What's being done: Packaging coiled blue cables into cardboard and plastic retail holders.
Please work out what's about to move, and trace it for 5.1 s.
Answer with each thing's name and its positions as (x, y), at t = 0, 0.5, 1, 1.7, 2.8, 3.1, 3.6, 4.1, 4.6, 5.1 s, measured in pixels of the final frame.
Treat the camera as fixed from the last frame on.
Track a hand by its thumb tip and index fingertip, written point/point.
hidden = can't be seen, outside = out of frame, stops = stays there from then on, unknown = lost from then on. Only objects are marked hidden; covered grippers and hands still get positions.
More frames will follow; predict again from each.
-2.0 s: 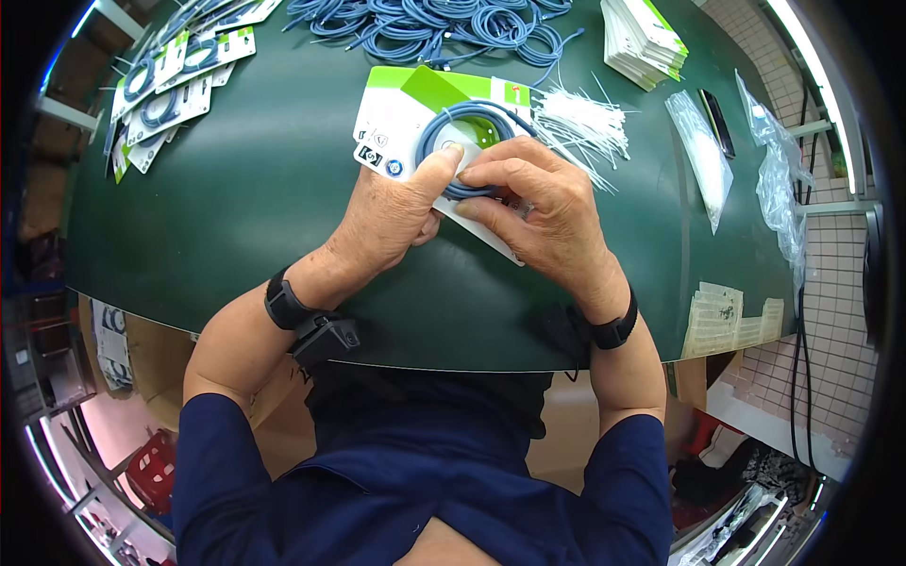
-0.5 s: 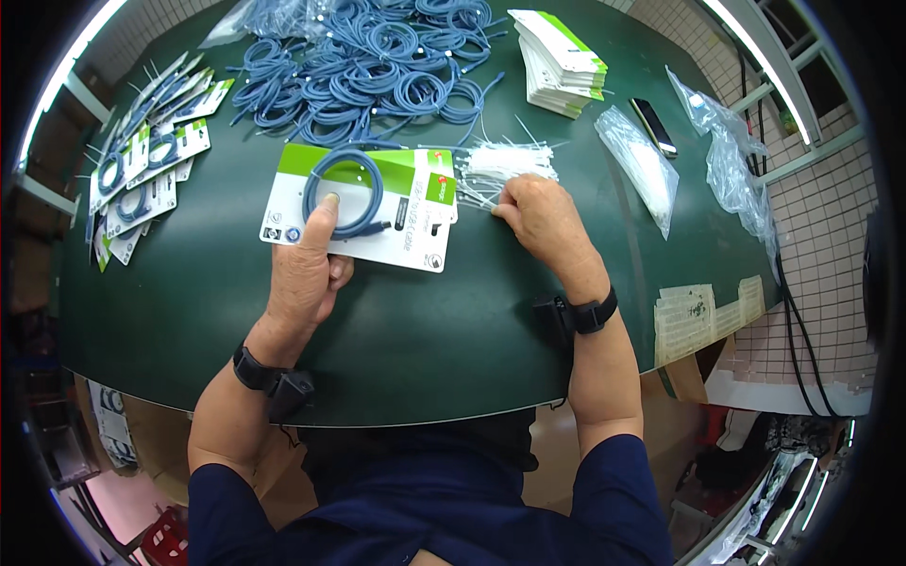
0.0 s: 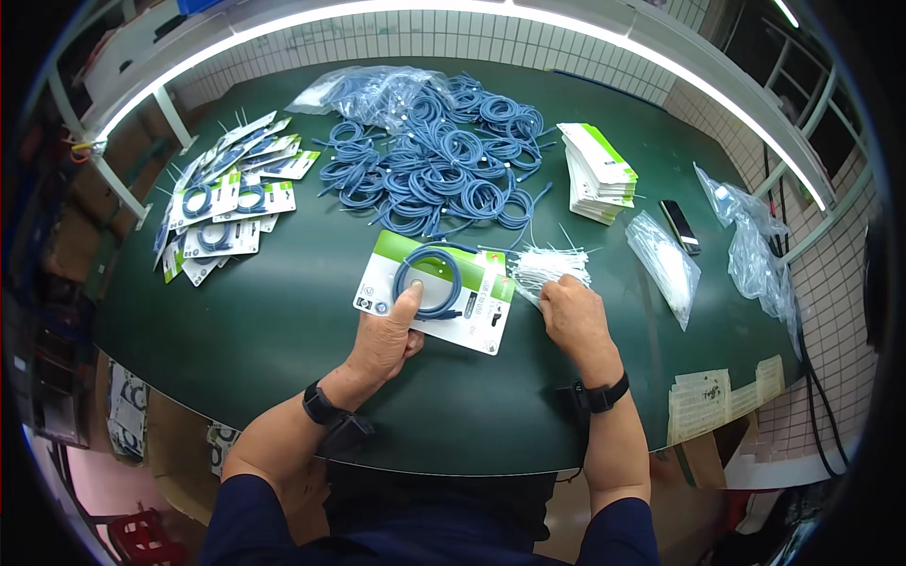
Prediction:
green and white packaging card: (435, 291) (456, 284) (446, 303) (450, 328) (483, 396) (497, 416) (497, 433) (495, 433) (489, 433) (494, 410)
coiled blue cable: (428, 282) (456, 276) (443, 303) (457, 332) (526, 405) (549, 421) hidden hidden hidden (555, 419)
white zip tie: hidden hidden (547, 280) (559, 272) (538, 285) (554, 330) (505, 375) (496, 374) (500, 387) (474, 364)
left hand: (421, 286)/(419, 278) (446, 281)/(442, 270) (428, 314)/(423, 296) (440, 349)/(441, 309) (467, 398)/(489, 376) (471, 410)/(498, 394) (471, 426)/(499, 413) (472, 426)/(497, 411) (476, 418)/(496, 406) (475, 403)/(489, 384)
right hand: (545, 300)/(549, 301) (554, 296)/(556, 297) (559, 284)/(559, 278) (563, 272)/(560, 269) (545, 293)/(539, 293) (544, 321)/(542, 312) (513, 378)/(515, 362) (496, 376)/(498, 361) (500, 399)/(496, 385) (513, 352)/(511, 327)

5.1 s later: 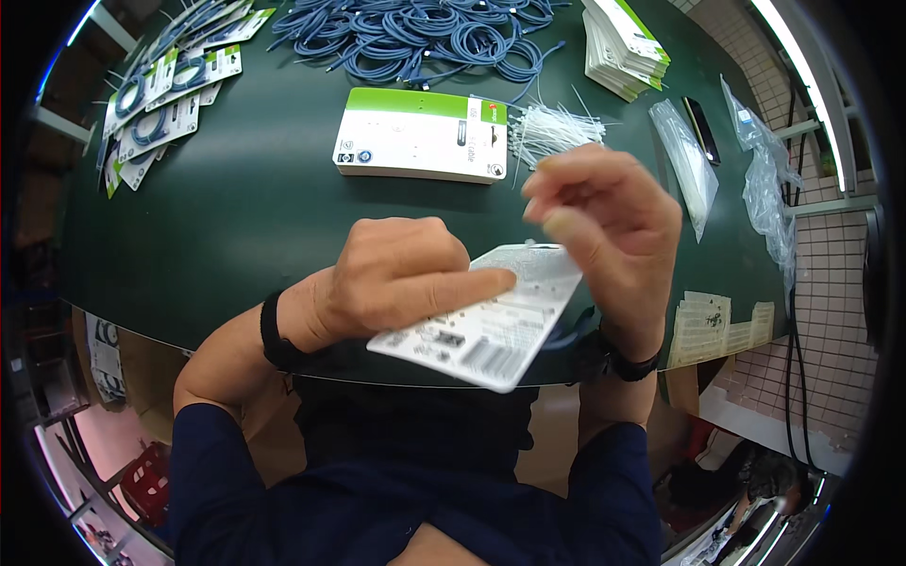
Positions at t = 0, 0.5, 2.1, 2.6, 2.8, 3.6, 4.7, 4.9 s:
green and white packaging card: (488, 314) (434, 117) (449, 129) (447, 115) (445, 113) (444, 113) (457, 130) (463, 138)
coiled blue cable: (569, 334) (432, 114) (464, 133) (455, 119) (454, 116) (450, 114) (466, 133) (476, 145)
white zip tie: (463, 250) (427, 217) (452, 211) (440, 225) (440, 226) (447, 234) (489, 216) (486, 175)
left hand: (462, 301)/(483, 278) (418, 124)/(410, 114) (437, 152)/(433, 133) (428, 127)/(428, 108) (422, 125)/(424, 106) (419, 124)/(428, 106) (437, 148)/(437, 127) (453, 160)/(452, 138)
right hand: (523, 236)/(522, 199) (446, 246)/(450, 242) (461, 197)/(454, 192) (440, 211)/(444, 211) (436, 214)/(441, 213) (428, 234)/(450, 232) (459, 200)/(479, 193) (480, 180)/(500, 172)

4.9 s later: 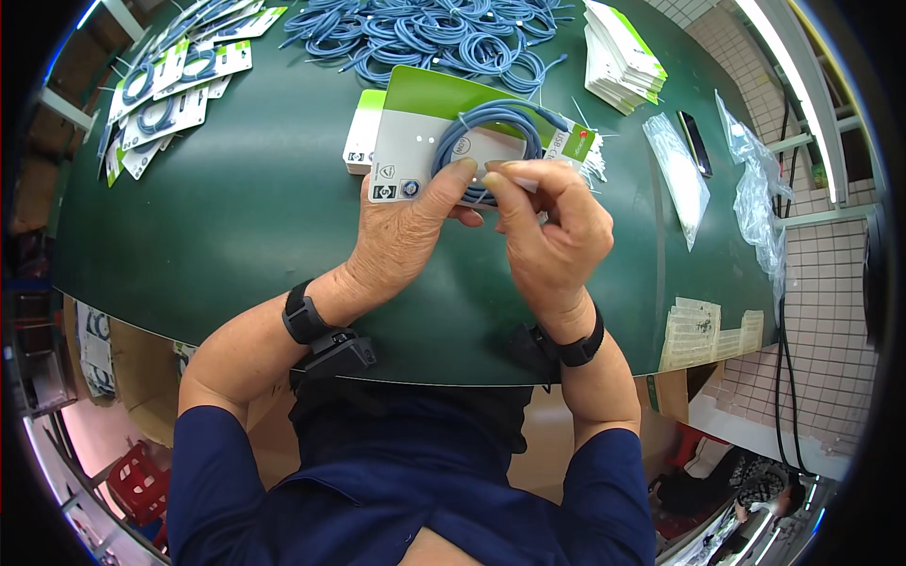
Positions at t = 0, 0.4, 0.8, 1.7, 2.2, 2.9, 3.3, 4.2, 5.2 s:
green and white packaging card: (474, 141) (476, 141) (477, 147) (474, 137) (473, 139) (479, 151) (480, 146) (511, 184) (513, 187)
coiled blue cable: (487, 149) (490, 148) (489, 154) (487, 150) (486, 153) (491, 159) (485, 154) (505, 193) (503, 196)
white zip tie: (495, 177) (499, 163) (499, 168) (484, 224) (479, 224) (474, 199) (470, 202) (473, 237) (481, 224)
left hand: (466, 161)/(463, 140) (469, 164)/(468, 146) (471, 168)/(469, 149) (466, 158)/(464, 144) (466, 158)/(464, 143) (472, 178)/(473, 173) (465, 179)/(465, 163) (478, 197)/(477, 145) (471, 187)/(496, 165)
right hand: (489, 181)/(509, 174) (494, 171)/(505, 154) (502, 182)/(492, 162) (496, 215)/(497, 214) (493, 210)/(492, 206) (487, 206)/(487, 198) (508, 188)/(506, 179) (556, 171)/(507, 151) (521, 177)/(507, 172)

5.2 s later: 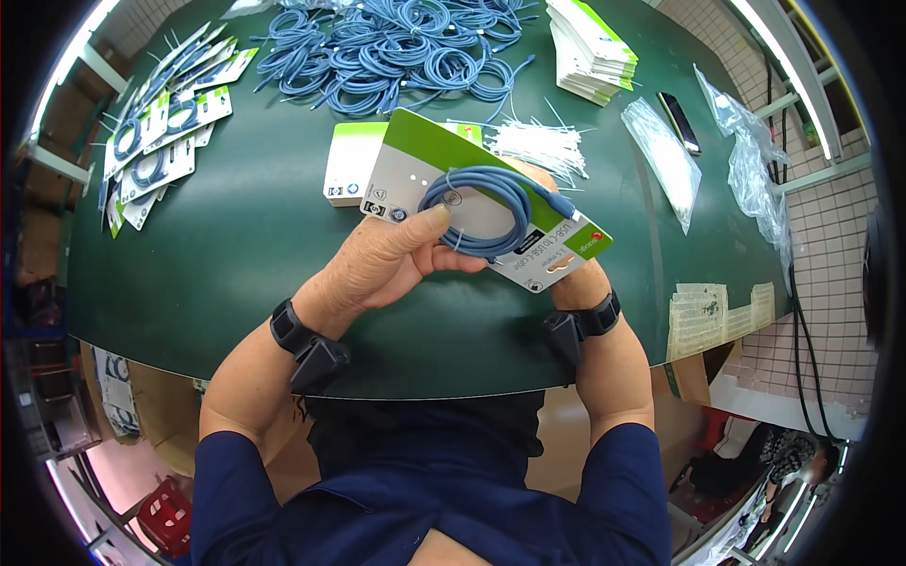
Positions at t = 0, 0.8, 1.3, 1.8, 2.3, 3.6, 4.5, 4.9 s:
green and white packaging card: (484, 201) (466, 214) (466, 169) (458, 230) (440, 227) (440, 226) (441, 218) (456, 221)
coiled blue cable: (476, 211) (474, 229) (458, 167) (432, 233) (437, 221) (439, 226) (426, 221) (434, 226)
white zip tie: (459, 241) (473, 203) (451, 202) (442, 260) hidden hidden hidden hidden
left hand: (441, 208)/(468, 180) (452, 225)/(455, 185) (420, 170)/(405, 129) (426, 233)/(433, 189) (416, 226)/(421, 207) (409, 229)/(413, 217) (416, 208)/(412, 198) (421, 206)/(422, 197)
right hand: (490, 189)/(479, 186) (504, 184)/(499, 184) (528, 165)/(530, 157) (488, 206)/(491, 186) (467, 212)/(462, 195) (464, 225)/(469, 212) (476, 201)/(477, 182) (546, 139)/(529, 136)

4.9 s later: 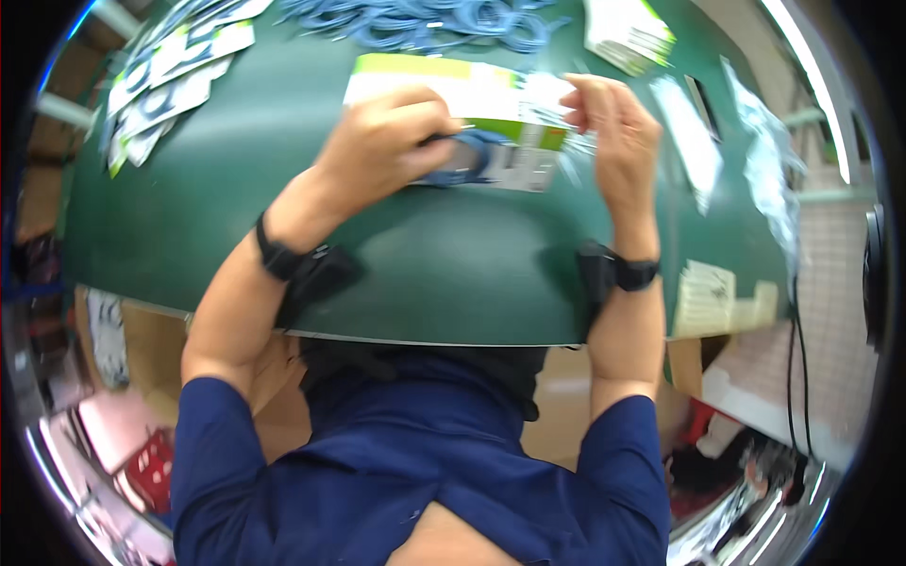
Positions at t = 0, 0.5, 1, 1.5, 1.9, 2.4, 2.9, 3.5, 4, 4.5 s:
green and white packaging card: (481, 156) (477, 166) (485, 183) (484, 187) (483, 183) (485, 189) (492, 199) (505, 201) stops
coiled blue cable: (457, 158) (451, 172) (465, 185) (465, 191) (465, 188) (467, 192) (477, 203) (483, 205) stops
white zip tie: hidden hidden hidden hidden (552, 114) (567, 90) (548, 100) (509, 151) (491, 153) (493, 143)
left hand: (446, 137)/(448, 127) (427, 153)/(430, 145) (439, 170)/(446, 161) (442, 178)/(449, 169) (443, 174)/(450, 165) (444, 180)/(450, 171) (451, 187)/(459, 179) (459, 193)/(467, 185) stops
right hand: (581, 86)/(562, 83) (554, 110)/(559, 106) (540, 128)/(547, 121) (528, 115)/(539, 112) (542, 112)/(547, 112) (566, 100)/(563, 107) (548, 106)/(544, 114) (516, 118)/(513, 118) (494, 129)/(493, 129) (483, 148)/(485, 148)

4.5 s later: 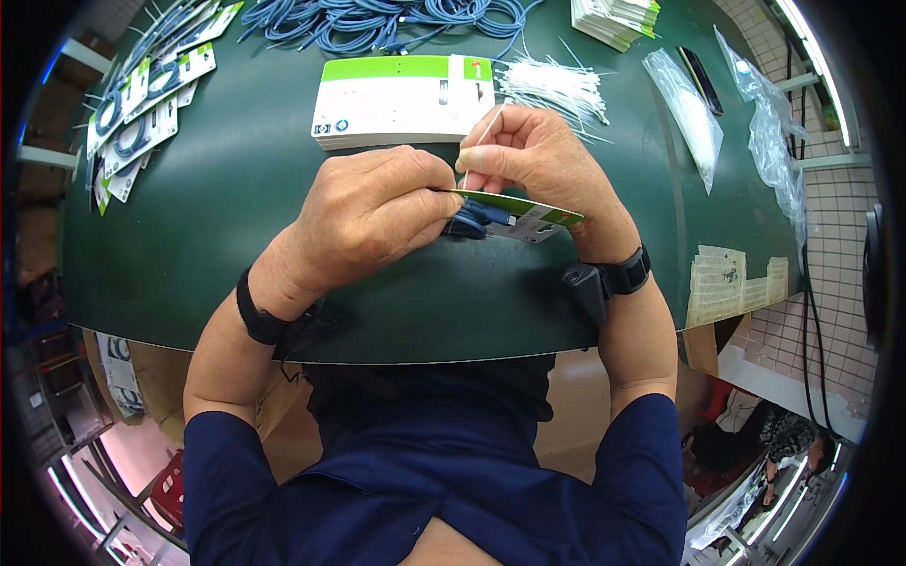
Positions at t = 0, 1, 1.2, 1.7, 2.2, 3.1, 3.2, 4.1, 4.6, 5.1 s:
green and white packaging card: (491, 214) (491, 215) (492, 217) (490, 216) (488, 221) (487, 222) (486, 222) (446, 211) (447, 219) (448, 229)
coiled blue cable: (470, 219) (468, 219) (470, 220) (469, 220) (469, 229) (468, 230) (468, 230) (442, 210) (443, 217) (447, 226)
white zip tie: hidden hidden hidden hidden hidden hidden hidden (451, 238) (456, 248) (464, 261)
white zip tie: (476, 144) (479, 146) (468, 153) (470, 186) (470, 213) (472, 214) (472, 214) (451, 152) (454, 153) (446, 158)
left hand: (443, 205)/(445, 202) (442, 207)/(444, 198) (442, 206)/(444, 201) (444, 202)/(442, 200) (440, 206)/(441, 205) (436, 211)/(438, 212) (435, 211)/(437, 213) (416, 189)/(422, 168) (427, 193)/(430, 175) (429, 202)/(433, 179)
right hand: (465, 151)/(468, 150) (466, 144)/(473, 152) (458, 151)/(464, 158) (468, 155)/(463, 166) (474, 158)/(464, 171) (463, 177)/(455, 175) (463, 178)/(453, 176) (471, 201)/(475, 167) (458, 172)/(468, 155) (444, 154)/(453, 148)

